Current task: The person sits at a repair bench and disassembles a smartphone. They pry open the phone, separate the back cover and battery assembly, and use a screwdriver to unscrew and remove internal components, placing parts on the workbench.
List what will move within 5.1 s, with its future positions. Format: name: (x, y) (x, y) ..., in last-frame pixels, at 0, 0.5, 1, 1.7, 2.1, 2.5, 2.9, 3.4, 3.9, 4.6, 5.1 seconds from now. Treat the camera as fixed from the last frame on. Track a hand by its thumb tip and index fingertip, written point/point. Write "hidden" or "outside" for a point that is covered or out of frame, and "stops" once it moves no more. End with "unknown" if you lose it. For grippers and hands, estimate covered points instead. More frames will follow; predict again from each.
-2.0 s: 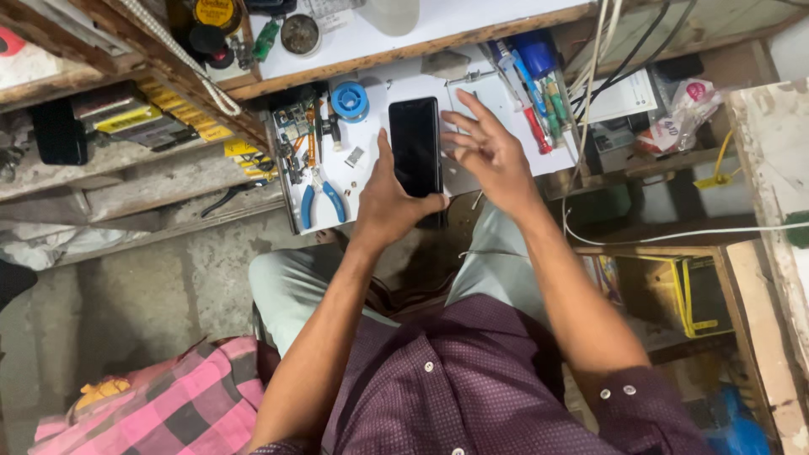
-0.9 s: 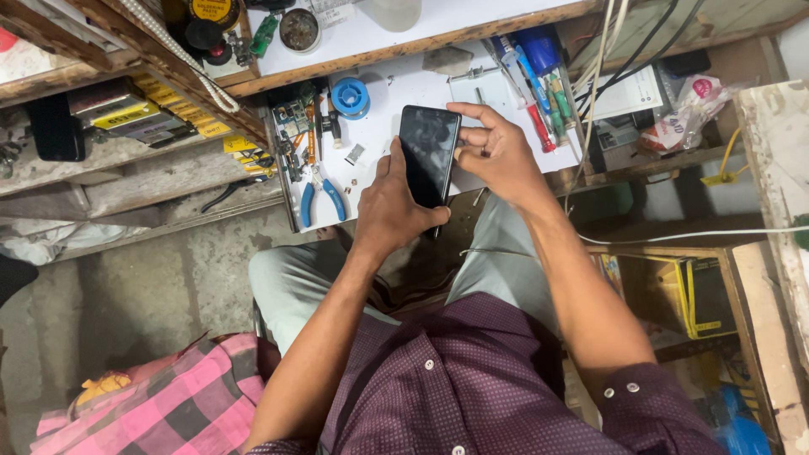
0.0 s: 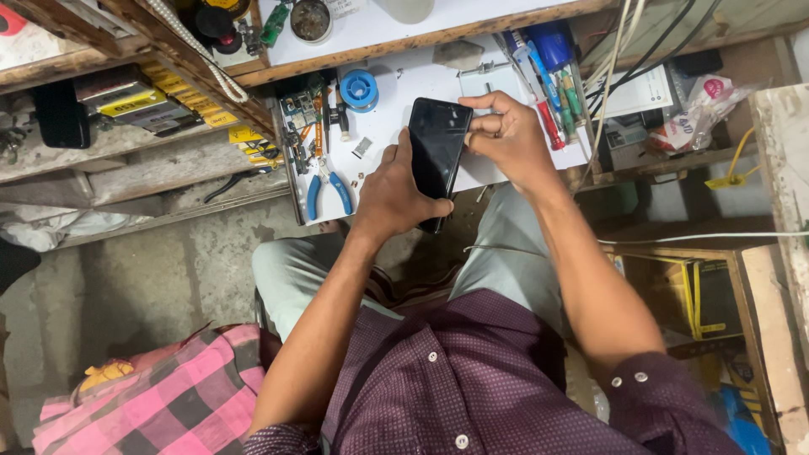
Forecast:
black smartphone: (436, 159) (433, 159) (419, 132) (422, 133) (418, 129) (422, 151) (429, 149) (420, 109) (412, 111) stops
left hand: (448, 212)/(396, 127) (435, 216)/(394, 128) (433, 149)/(384, 101) (445, 153)/(390, 95) (427, 140)/(389, 102) (403, 120)/(441, 138) (383, 104)/(450, 130) (419, 146)/(370, 91) (427, 131)/(406, 75) (433, 115)/(406, 84) (433, 112)/(410, 91)
right hand: (467, 139)/(458, 103) (475, 130)/(463, 113) (451, 196)/(451, 144) (458, 192)/(467, 137) (441, 214)/(451, 156) (449, 200)/(409, 146) (440, 195)/(396, 144) (432, 136)/(410, 66) (424, 126)/(395, 60) (426, 108)/(408, 60) (434, 104)/(415, 54)

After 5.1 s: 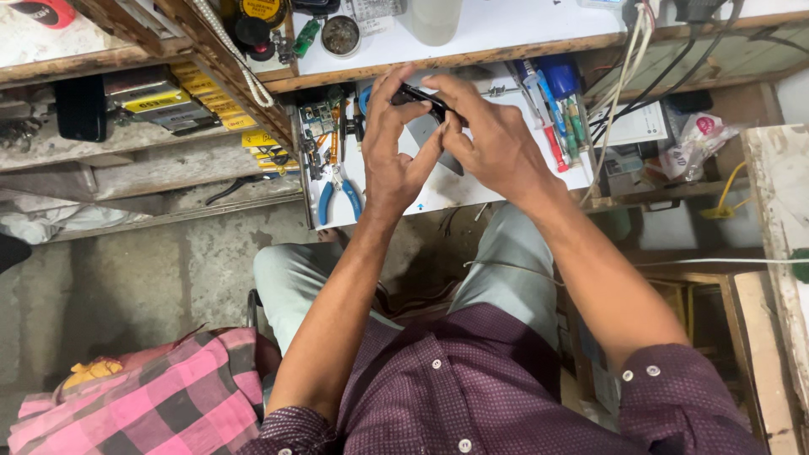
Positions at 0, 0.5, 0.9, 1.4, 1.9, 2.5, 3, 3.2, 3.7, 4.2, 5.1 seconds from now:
black smartphone: (427, 129) (426, 133) (438, 140) (424, 135) (431, 139) (435, 138) (431, 137) (430, 136) (402, 133) (395, 149) (407, 157)
left hand: (446, 129)/(426, 108) (426, 127)/(404, 106) (429, 129)/(405, 112) (415, 125)/(389, 113) (422, 126)/(395, 114) (426, 123)/(400, 112) (425, 124)/(396, 115) (422, 122)/(395, 114) (384, 124)/(356, 123) (342, 127)/(325, 131) (363, 129)/(356, 125)
right hand: (449, 122)/(435, 74) (462, 153)/(445, 118) (460, 164)/(450, 138) (464, 161)/(451, 151) (456, 170)/(446, 147) (457, 171)/(448, 150) (458, 180)/(450, 149) (458, 178)/(446, 141) (459, 169)/(439, 143) (468, 172)/(445, 155) (472, 191)/(455, 173)

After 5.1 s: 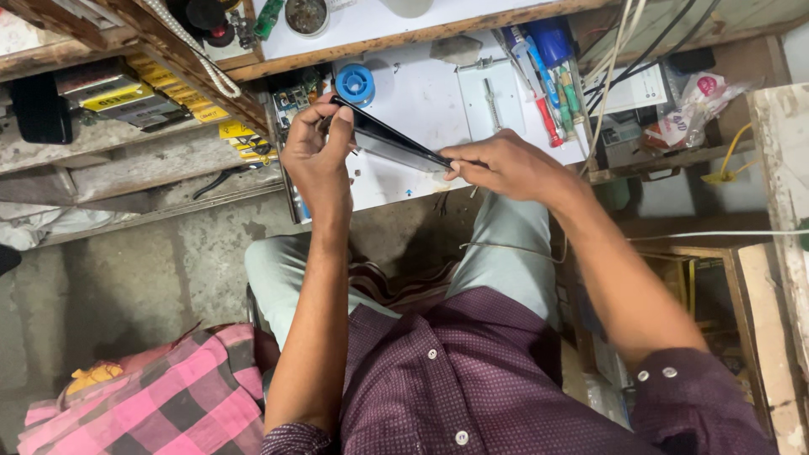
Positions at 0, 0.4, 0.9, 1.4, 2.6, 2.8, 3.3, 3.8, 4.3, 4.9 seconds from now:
black smartphone: (393, 139) (395, 134) (384, 135) (458, 162) (460, 148) (457, 147) (438, 140) (430, 150) (434, 153) (456, 145)
left hand: (344, 113)/(336, 108) (353, 106)/(342, 100) (331, 110)/(327, 108) (476, 195)/(453, 174) (467, 196)/(431, 95) (463, 189)/(427, 98) (456, 180)/(405, 96) (454, 183)/(385, 90) (466, 184)/(392, 95) (462, 200)/(406, 105)
right hand: (463, 171)/(444, 152) (462, 176)/(438, 148) (451, 174)/(434, 148) (467, 125)/(436, 138) (448, 165)/(461, 76) (448, 161)/(449, 68) (451, 218)/(453, 137) (441, 215)/(444, 150) (446, 213)/(446, 153) (474, 191)/(462, 165)

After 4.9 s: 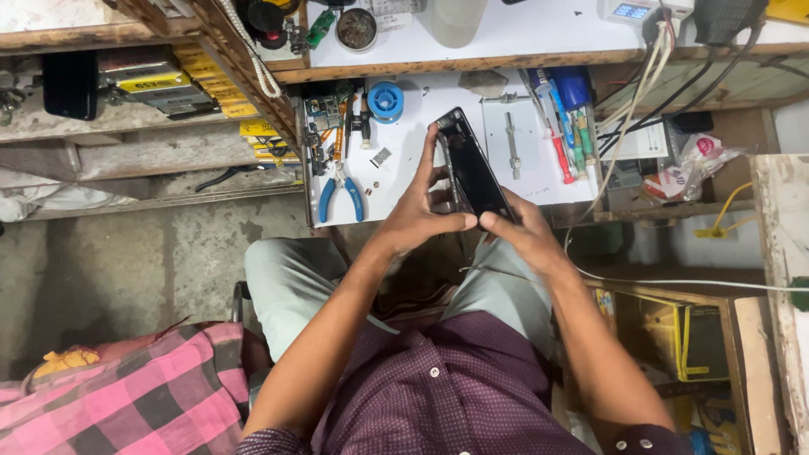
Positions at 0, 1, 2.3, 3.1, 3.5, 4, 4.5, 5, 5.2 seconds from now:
black smartphone: (470, 169) (449, 167) (437, 178) (441, 166) (451, 160) (440, 163) (434, 171) (427, 172) (427, 172)
left hand: (471, 223)/(427, 126) (438, 181)/(411, 133) (426, 170)/(441, 152) (428, 147)/(441, 133) (446, 196)/(421, 114) (439, 210)/(426, 147) (425, 219)/(423, 157) (411, 216)/(418, 159) (412, 217)/(418, 159)
right hand: (482, 215)/(472, 189) (470, 195)/(470, 168) (414, 252)/(449, 175) (465, 161)/(462, 146) (458, 164)/(467, 154) (449, 179)/(448, 166) (458, 221)/(463, 198) (518, 204)/(518, 197) (534, 202)/(538, 195)

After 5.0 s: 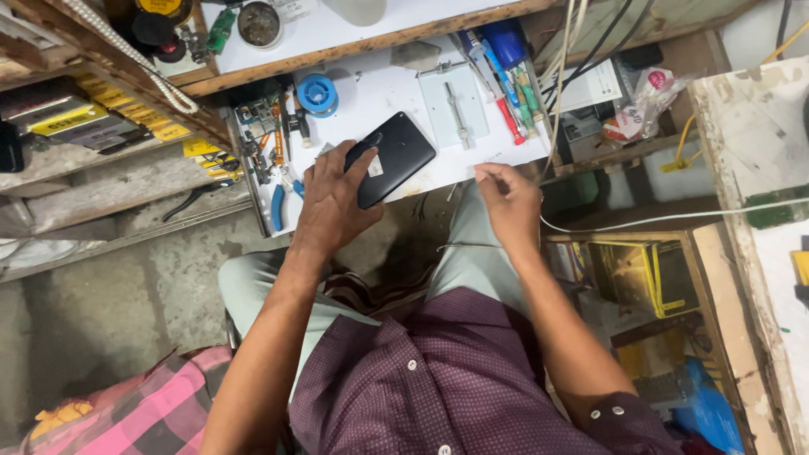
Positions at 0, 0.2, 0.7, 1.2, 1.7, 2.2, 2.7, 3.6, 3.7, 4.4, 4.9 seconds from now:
left hand: (377, 208)/(371, 149) (378, 209)/(371, 149) (378, 204)/(367, 144) (369, 189)/(360, 140) (369, 187)/(359, 149) (372, 190)/(359, 155) (374, 192)/(361, 154) (385, 194)/(368, 162) stops
right hand: (481, 176)/(480, 169) (497, 170)/(500, 163) (525, 150)/(530, 141) (527, 146)/(532, 137) (526, 146)/(532, 141) (527, 146)/(532, 142) (499, 159)/(498, 154) (533, 142)/(532, 132) (530, 138)/(530, 127) (521, 128)/(526, 126) (523, 137)/(532, 135)

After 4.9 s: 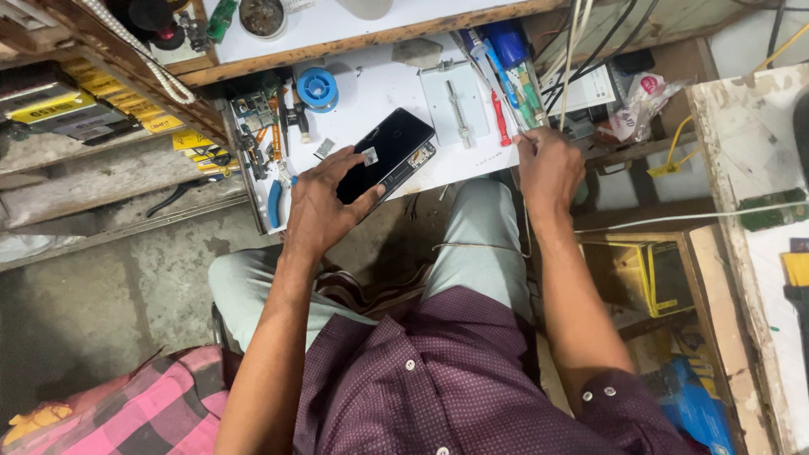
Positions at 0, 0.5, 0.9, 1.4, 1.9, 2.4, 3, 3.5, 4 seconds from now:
red-handled screwdriver: (501, 120) (500, 130) (509, 138) (501, 141) (495, 140) (503, 144) stops
right hand: (519, 137)/(527, 134) (527, 148)/(534, 151) (522, 148)/(534, 143) (513, 156)/(527, 146) (503, 158)/(517, 148) (512, 166)/(508, 157) (504, 167)/(508, 165) (516, 157)/(521, 152) (521, 165)/(520, 167)

